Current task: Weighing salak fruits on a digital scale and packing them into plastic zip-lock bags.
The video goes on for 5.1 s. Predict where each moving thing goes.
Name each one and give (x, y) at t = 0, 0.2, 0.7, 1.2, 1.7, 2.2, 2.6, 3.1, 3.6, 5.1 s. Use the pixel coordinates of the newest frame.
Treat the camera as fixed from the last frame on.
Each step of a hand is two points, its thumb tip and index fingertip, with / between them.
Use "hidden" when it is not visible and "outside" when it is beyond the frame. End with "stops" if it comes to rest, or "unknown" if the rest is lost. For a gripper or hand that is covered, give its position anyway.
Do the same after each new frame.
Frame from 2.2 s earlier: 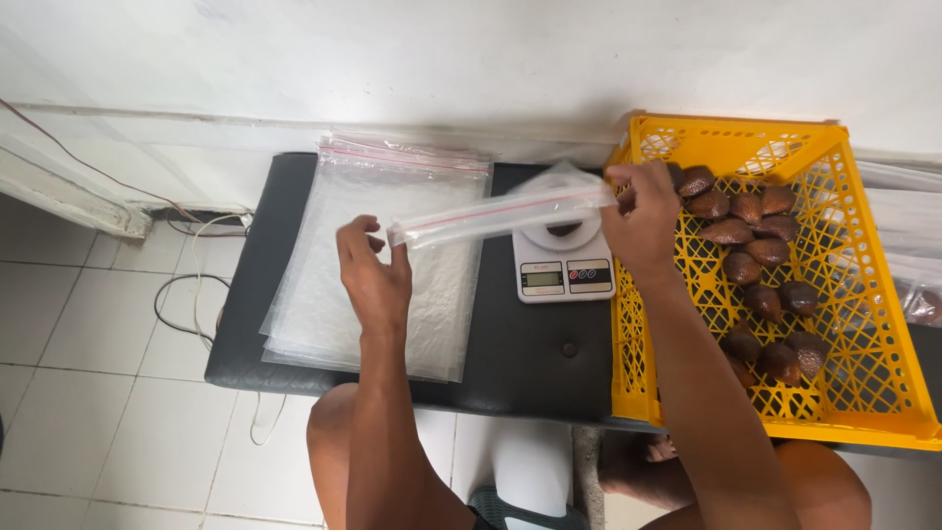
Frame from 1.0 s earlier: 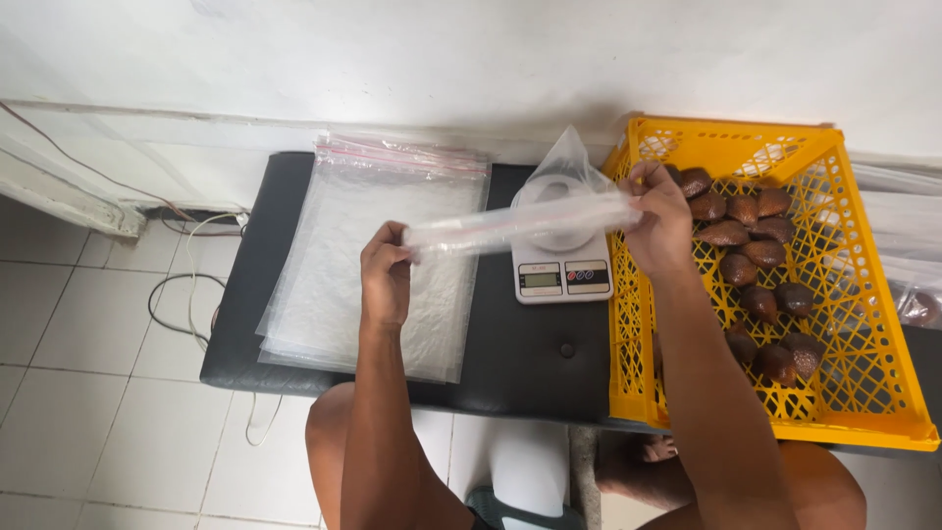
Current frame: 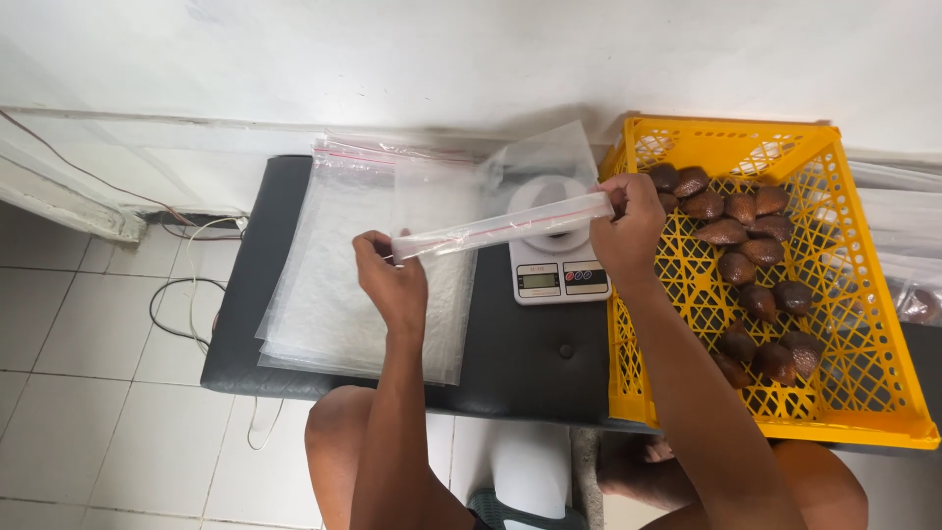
clear zip-lock bag: (503, 213) (503, 211) (515, 221) (508, 231) (504, 217) (508, 214) (504, 196) (519, 217) (518, 236) (508, 223)
left hand: (400, 232)/(385, 242) (405, 237)/(397, 225) (420, 248)/(413, 234) (421, 244)/(424, 252) (389, 248)/(389, 231) (387, 230)/(381, 248) (400, 235)/(392, 228) (427, 242)/(423, 234) (400, 243)/(396, 241) (398, 235)/(385, 246)
right hand: (605, 195)/(606, 188) (602, 203)/(595, 180) (609, 198)/(615, 176) (595, 206)/(588, 215) (602, 205)/(596, 187) (612, 190)/(616, 197) (610, 194)/(604, 174) (606, 191)/(608, 178) (627, 202)/(630, 207) (607, 188)/(608, 192)

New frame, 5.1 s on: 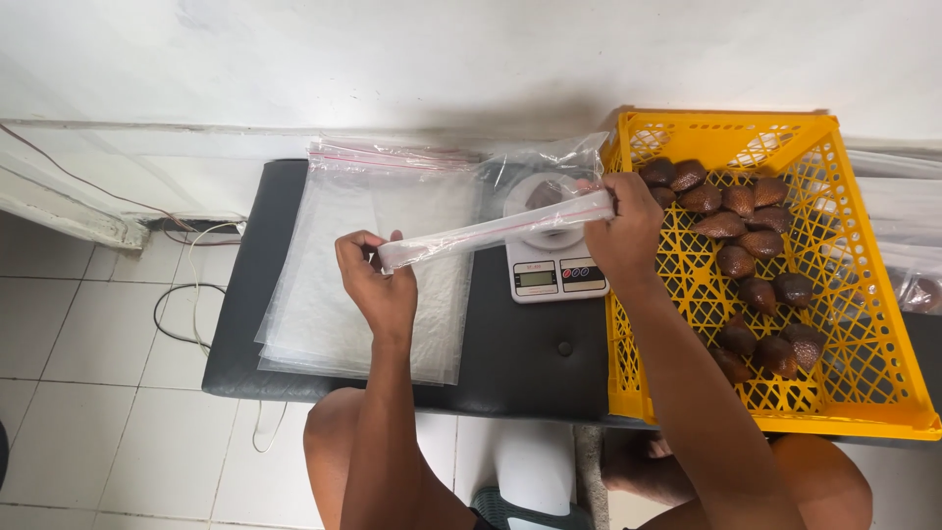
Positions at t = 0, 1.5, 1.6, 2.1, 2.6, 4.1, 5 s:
clear zip-lock bag: (497, 221) (478, 202) (476, 201) (504, 210) (505, 222) (478, 222) (472, 236)
left hand: (388, 237)/(375, 248) (375, 241)/(357, 232) (374, 245)/(355, 232) (406, 253)/(405, 237) (411, 244)/(416, 251) (371, 247)/(367, 225) (366, 241)/(351, 239)
right hand: (596, 183)/(597, 187) (578, 200)/(576, 174) (577, 200)/(575, 172) (600, 194)/(605, 167) (595, 197)/(588, 190) (582, 194)/(579, 188) (563, 216)/(567, 200)

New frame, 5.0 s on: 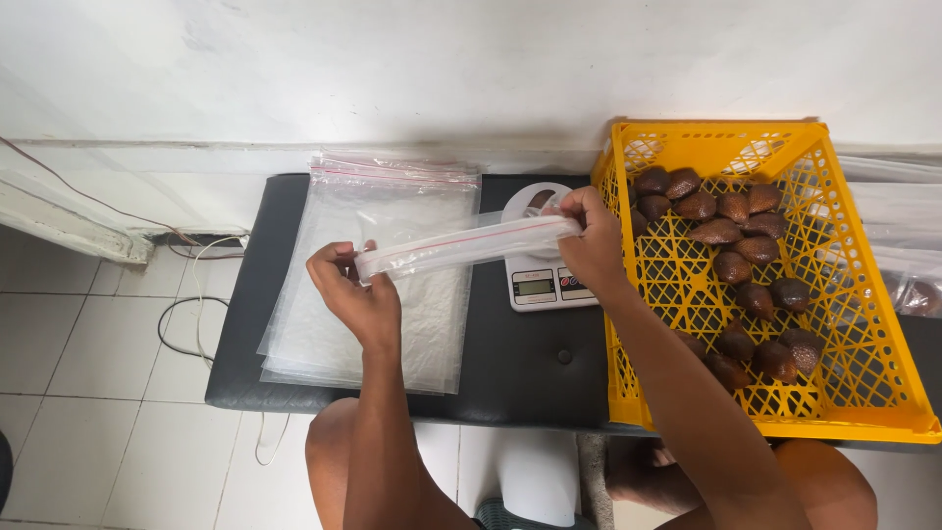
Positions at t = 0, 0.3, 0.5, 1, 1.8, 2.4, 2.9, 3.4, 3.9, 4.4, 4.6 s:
clear zip-lock bag: (468, 246) (465, 242) (459, 246) (440, 256) (463, 240) (499, 233) (484, 225) (484, 227) (480, 216) (491, 232) (488, 238)
left hand: (365, 252)/(350, 250) (364, 263)/(359, 238) (350, 269)/(342, 246) (330, 269)/(323, 250) (362, 265)/(345, 256) (386, 251)/(385, 255) (384, 250)/(379, 240) (376, 252)/(362, 246) (378, 257)/(368, 243) (403, 255)/(402, 254) (399, 256)/(400, 266)
right hand: (558, 225)/(561, 210) (558, 231)/(555, 213) (552, 242)/(548, 225) (531, 268)/(534, 252) (563, 223)/(562, 209) (609, 211)/(610, 210) (585, 208)/(591, 202) (593, 206)/(600, 203) (579, 199)/(576, 176) (584, 210)/(576, 198) (570, 211)/(562, 215)

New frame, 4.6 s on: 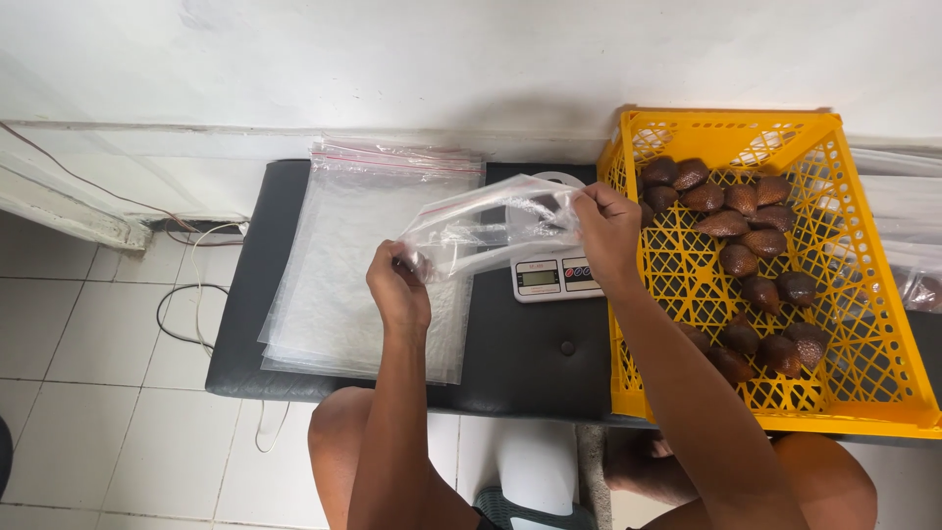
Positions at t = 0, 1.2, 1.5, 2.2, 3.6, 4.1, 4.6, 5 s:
clear zip-lock bag: (493, 228) (482, 233) (497, 249) (502, 271) (490, 318) (488, 309) (500, 329) (518, 332)
left hand: (403, 246)/(404, 256) (377, 242)/(377, 229) (455, 261)/(464, 242) (455, 290)/(469, 265) (483, 334)/(490, 324) (491, 333)/(490, 324) (454, 340)/(456, 330) (473, 324)/(472, 319)
right hand: (577, 201)/(569, 205) (585, 210)/(578, 199) (576, 223)/(569, 211) (572, 250)/(548, 238) (535, 313)/(527, 300) (541, 321)/(523, 302) (546, 351)/(542, 332) (538, 249)/(533, 215)

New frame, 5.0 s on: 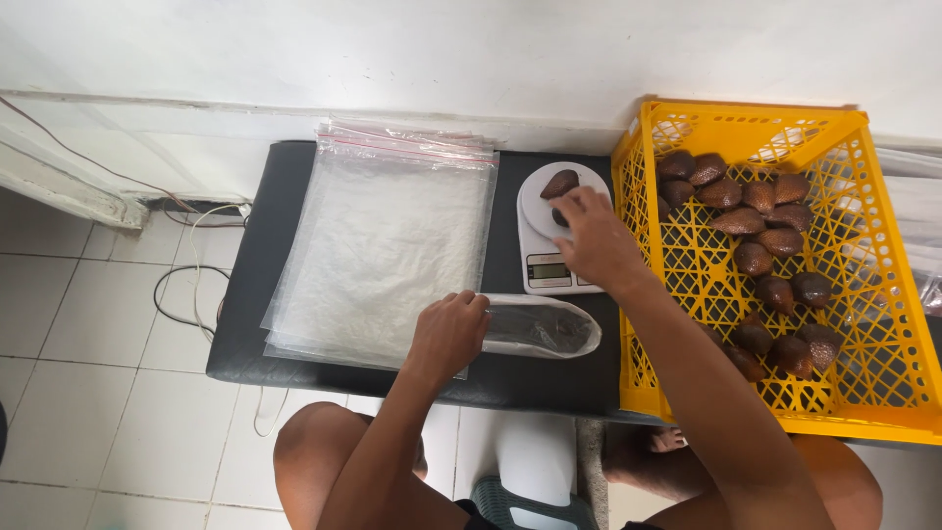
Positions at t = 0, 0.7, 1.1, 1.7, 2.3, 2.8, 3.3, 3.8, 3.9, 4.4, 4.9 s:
clear zip-lock bag: (530, 325) (522, 326) (519, 325) (530, 327) (531, 328) (531, 330) (528, 328) (529, 327) (530, 327) (510, 309) (498, 268)
round brown salak fruit: (565, 213) (578, 225) (522, 271) (513, 326) (513, 326) (513, 326) (513, 326) (513, 326) (513, 326) (494, 311) (490, 275)
pointed brown salak fruit: (559, 184) (559, 184) (559, 184) (559, 184) (565, 207) (550, 254) (551, 327) (554, 330) (554, 330) (536, 312) (536, 265)
left hand: (485, 316)/(483, 310) (447, 304)/(460, 297) (437, 324)/(436, 301) (445, 315)/(444, 312) (456, 310)/(445, 302) (455, 310)/(445, 301) (460, 322)/(445, 307) (451, 324)/(437, 315) (449, 322)/(435, 315) (425, 304)/(425, 300) (438, 266)/(434, 275)
right hand: (554, 241)/(549, 206) (586, 244)/(572, 212) (519, 296)/(511, 255) (531, 252)/(527, 225) (570, 240)/(559, 198) (548, 275)/(550, 233) (539, 352)/(560, 319) (582, 324)/(590, 309) (587, 327)/(590, 313) (562, 288)/(571, 286) (554, 222)/(562, 214)

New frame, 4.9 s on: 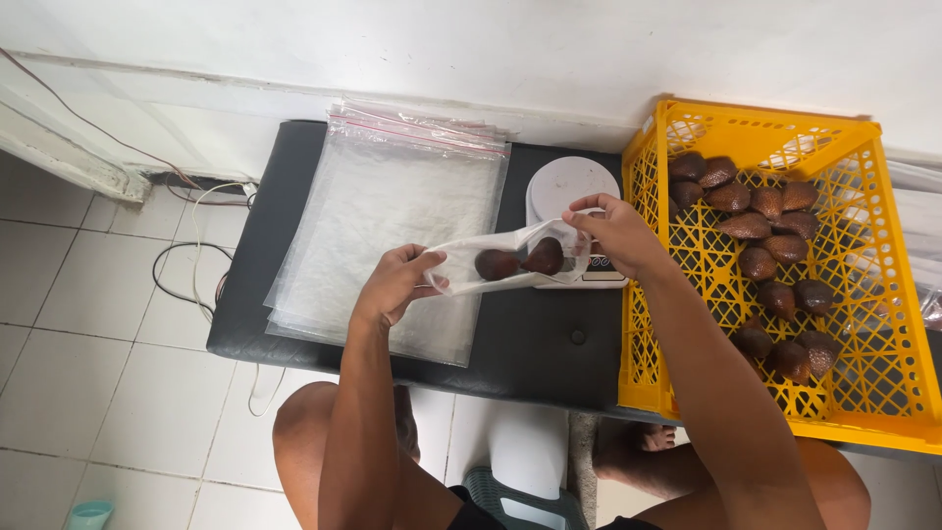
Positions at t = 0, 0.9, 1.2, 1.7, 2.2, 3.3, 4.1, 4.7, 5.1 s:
clear zip-lock bag: (505, 259) (503, 246) (502, 241) (497, 226) (500, 233) (499, 228) (503, 224) (498, 234) (506, 231)
round brown salak fruit: (497, 265) (487, 253) (491, 244) (485, 236) (487, 249) (484, 242) (482, 245) (475, 259) (491, 255)
pointed brown salak fruit: (543, 258) (529, 245) (534, 238) (527, 228) (536, 239) (523, 234) (520, 237) (516, 248) (531, 249)
left hand: (446, 253)/(441, 263) (404, 260)/(410, 251) (410, 253)/(412, 246) (402, 233)/(412, 226) (420, 241)/(418, 235) (411, 236)/(412, 221) (398, 238)/(400, 231) (407, 223)/(410, 225) (400, 241)/(400, 234)
right hand: (564, 216)/(571, 209) (593, 227)/(584, 205) (597, 221)/(592, 213) (593, 198)/(580, 197) (575, 220)/(575, 205) (579, 219)/(575, 206) (602, 210)/(601, 203) (581, 210)/(579, 205) (610, 205)/(610, 193)

